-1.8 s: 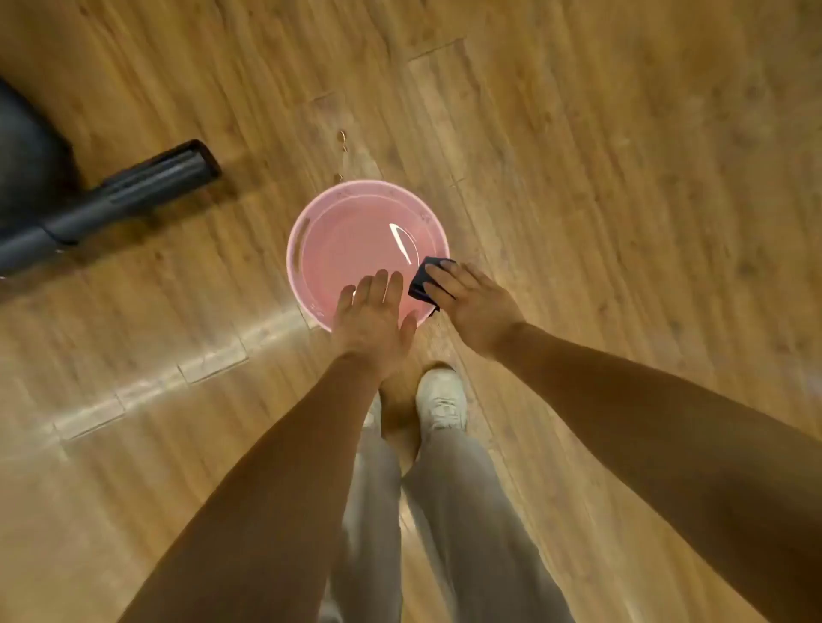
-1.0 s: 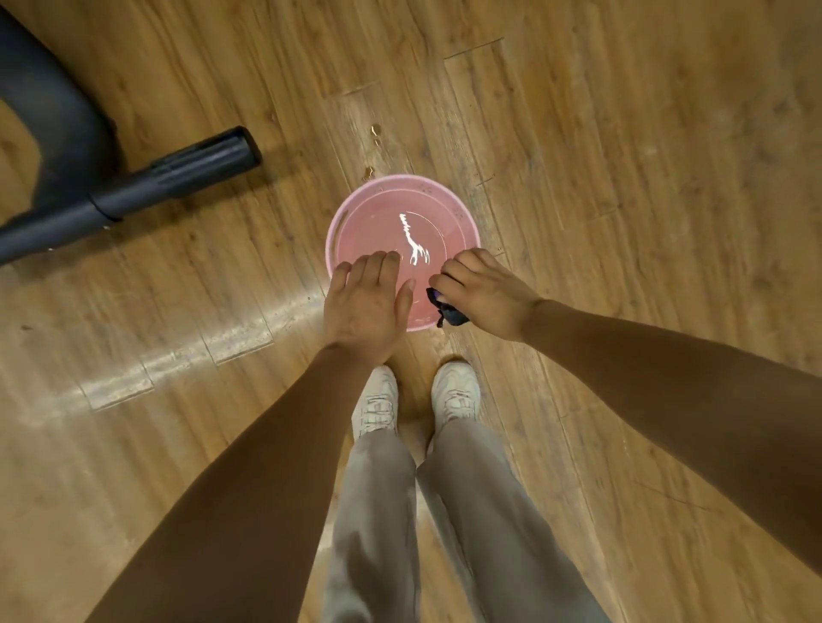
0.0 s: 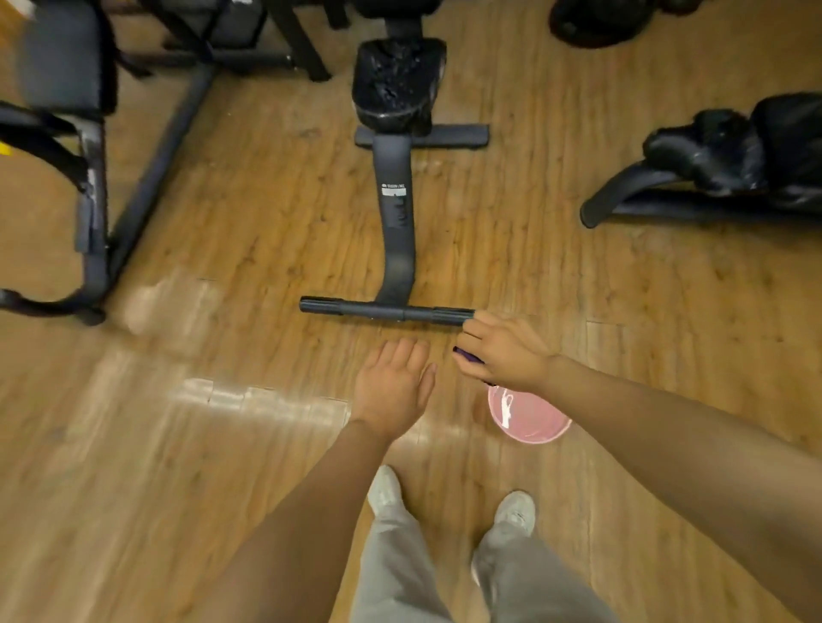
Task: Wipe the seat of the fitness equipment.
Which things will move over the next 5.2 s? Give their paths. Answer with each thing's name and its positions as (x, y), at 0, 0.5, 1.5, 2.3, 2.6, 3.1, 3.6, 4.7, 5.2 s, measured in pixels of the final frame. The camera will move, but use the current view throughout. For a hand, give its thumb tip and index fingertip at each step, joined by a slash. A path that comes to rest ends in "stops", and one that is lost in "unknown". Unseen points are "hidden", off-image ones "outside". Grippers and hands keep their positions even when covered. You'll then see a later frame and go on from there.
small dark towel with a hanging loop: (469, 356) (262, 251) (111, 25) outside outside outside (338, 15) hidden hidden
left hand: (430, 361)/(419, 350) (228, 283)/(218, 259) (69, 33)/(56, 13) outside outside outside (319, 16)/(330, 11) (357, 69)/(359, 59) (357, 71)/(360, 56)
right hand: (455, 342)/(475, 348) (232, 236)/(263, 240) outside/(113, 12) outside outside outside (333, 5)/(346, 15) (368, 48)/(371, 45) (365, 49)/(371, 45)

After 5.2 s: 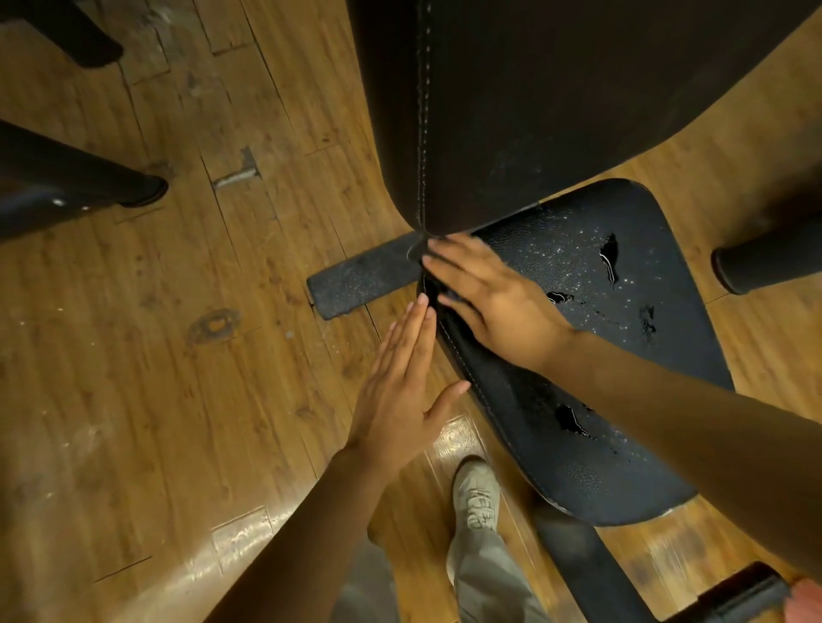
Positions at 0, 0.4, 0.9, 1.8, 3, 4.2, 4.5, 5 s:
small dark towel with a hanging loop: hidden hidden (493, 342) hidden hidden (620, 253) (644, 261) (634, 239)
left hand: (467, 373)/(425, 305) (486, 386)/(437, 291) (488, 377)/(439, 288) (490, 381)/(443, 282) (490, 309)/(471, 261) (517, 294)/(511, 258) stops
right hand: (443, 290)/(434, 254) (469, 356)/(461, 311) (470, 350)/(474, 291) (514, 242)/(513, 211) (567, 221)/(569, 194) (621, 237)/(607, 215) (634, 259)/(641, 221) (630, 220)/(633, 193)

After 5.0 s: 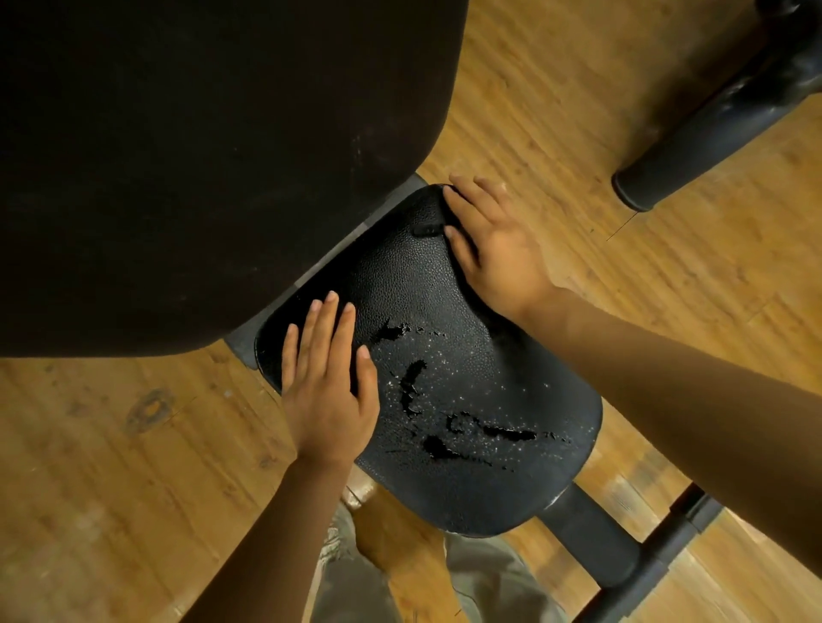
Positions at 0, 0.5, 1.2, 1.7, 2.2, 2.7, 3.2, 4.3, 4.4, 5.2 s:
small dark towel with a hanging loop: (462, 241) (511, 306) (532, 336) (559, 430) (501, 321) (537, 401) (531, 413) (455, 334) (441, 275) (407, 320)
left hand: (355, 343)/(341, 305) (354, 344)/(340, 304) (362, 348)/(337, 303) (363, 349)/(337, 303) (362, 347)/(337, 303) (360, 348)/(339, 305) (360, 348)/(338, 305) (361, 346)/(339, 303) (362, 346)/(340, 304) (321, 377)/(318, 329)
right hand: (447, 228)/(450, 194) (502, 303)/(498, 265) (518, 328)/(516, 288) (551, 445)/(537, 402) (490, 316)/(490, 267) (525, 413)/(504, 374) (526, 439)/(499, 408) (443, 337)/(423, 313) (422, 276)/(408, 248) (390, 309)/(382, 274)

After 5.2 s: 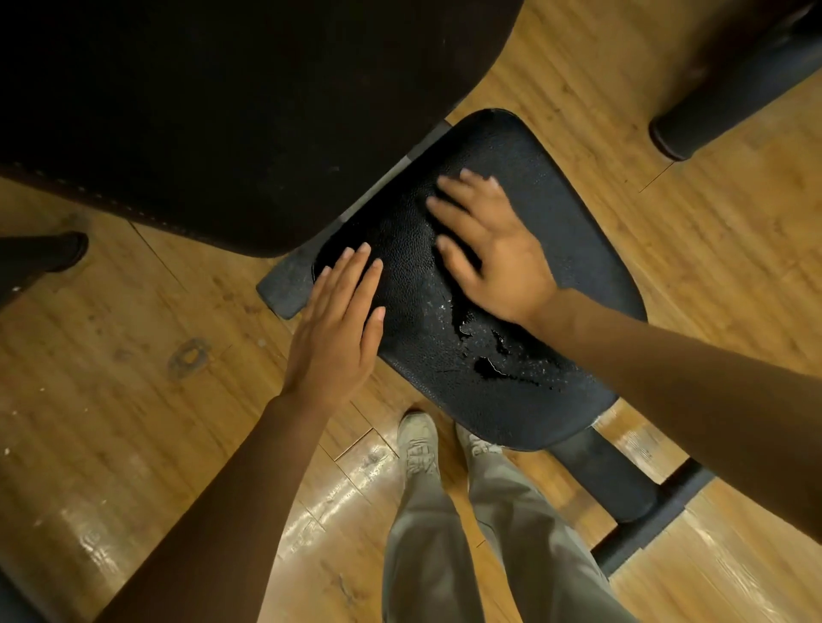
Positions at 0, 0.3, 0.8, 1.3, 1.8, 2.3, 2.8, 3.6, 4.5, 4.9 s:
small dark towel with a hanging loop: (460, 247) (449, 257) (430, 274) (412, 291) (448, 294) (434, 378) (459, 380) (484, 404) (590, 332) (560, 401)
left hand: (376, 300)/(372, 256) (358, 309)/(356, 263) (347, 314)/(350, 269) (350, 313)/(352, 269) (365, 320)/(352, 271) (372, 319)/(358, 270) (394, 328)/(384, 282) (424, 336)/(426, 295) (467, 361)/(424, 298) (465, 359)/(423, 298)
right hand: (443, 235)/(435, 201) (428, 336)/(403, 316) (389, 347)/(366, 316) (400, 286)/(401, 249) (437, 295)/(439, 261) (436, 383)/(427, 348) (446, 389)/(442, 352) (473, 420)/(462, 385) (581, 331)/(592, 301) (551, 408)/(551, 368)

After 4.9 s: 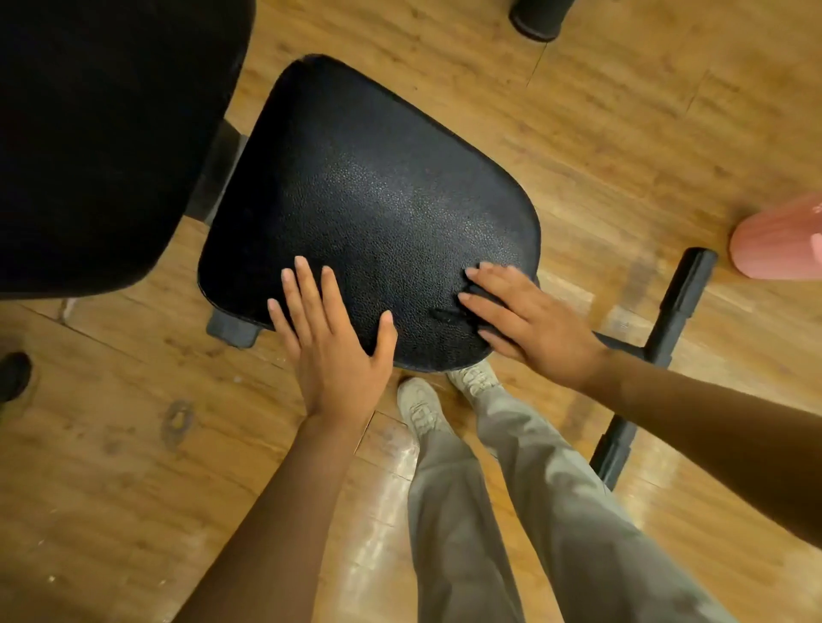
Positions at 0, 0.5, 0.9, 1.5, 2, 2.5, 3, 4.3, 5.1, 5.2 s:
small dark towel with a hanging loop: (480, 308) (480, 295) (453, 328) (398, 347) (380, 354) (273, 339) (271, 315) (291, 330) (329, 348) (293, 337)
left hand: (379, 308)/(318, 269) (377, 310)/(316, 269) (371, 315)/(320, 269) (344, 323)/(323, 272) (314, 329)/(305, 287) (250, 308)/(197, 271) (229, 301)/(200, 271) (229, 308)/(198, 272) (258, 314)/(235, 285) (254, 315)/(235, 282)
right hand: (475, 318)/(463, 282) (473, 306)/(478, 268) (428, 343)/(425, 304) (388, 353)/(382, 332) (365, 350)/(364, 332) (260, 342)/(253, 324) (280, 313)/(240, 317) (309, 325)/(263, 320) (310, 336)/(307, 322) (278, 329)/(270, 312)

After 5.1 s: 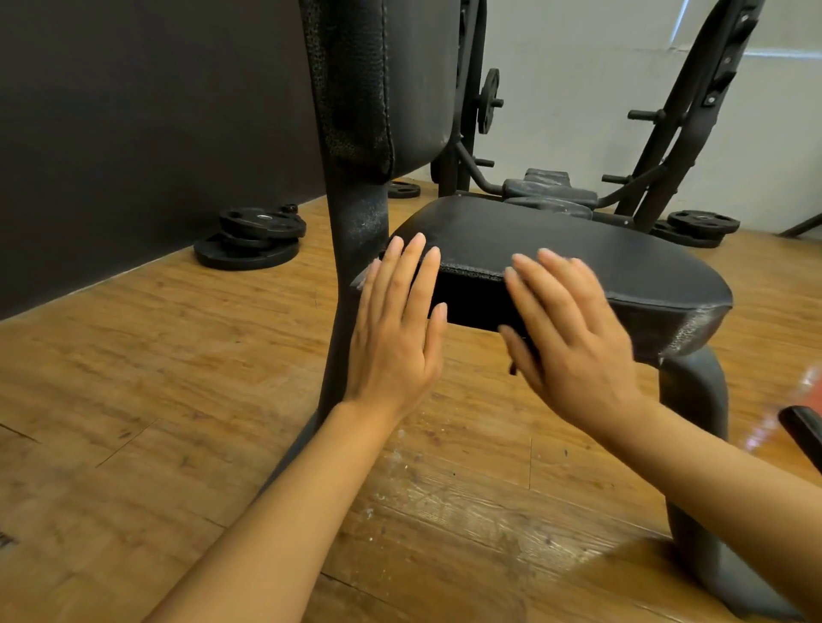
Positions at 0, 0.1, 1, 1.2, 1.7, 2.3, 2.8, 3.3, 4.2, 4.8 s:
small dark towel with a hanging loop: (529, 326) (481, 316) (579, 327) (639, 346) (637, 333) (681, 328) (691, 327) (718, 312) (720, 320) (696, 280)
left hand: (435, 298)/(426, 248) (431, 296)/(423, 251) (488, 289)/(476, 251) (499, 283)/(477, 256) (546, 293)/(527, 266) (600, 316)/(587, 276) (611, 316)/(579, 278) (613, 313)/(577, 280) (692, 311)/(676, 280) (717, 297)/(669, 276)
right hand: (503, 312)/(515, 262) (466, 299)/(471, 256) (563, 318)/(554, 281) (639, 328)/(655, 286) (616, 321)/(614, 283) (647, 323)/(658, 288) (657, 314)/(669, 275) (703, 302)/(707, 257) (707, 308)/(693, 274) (693, 273)/(679, 233)

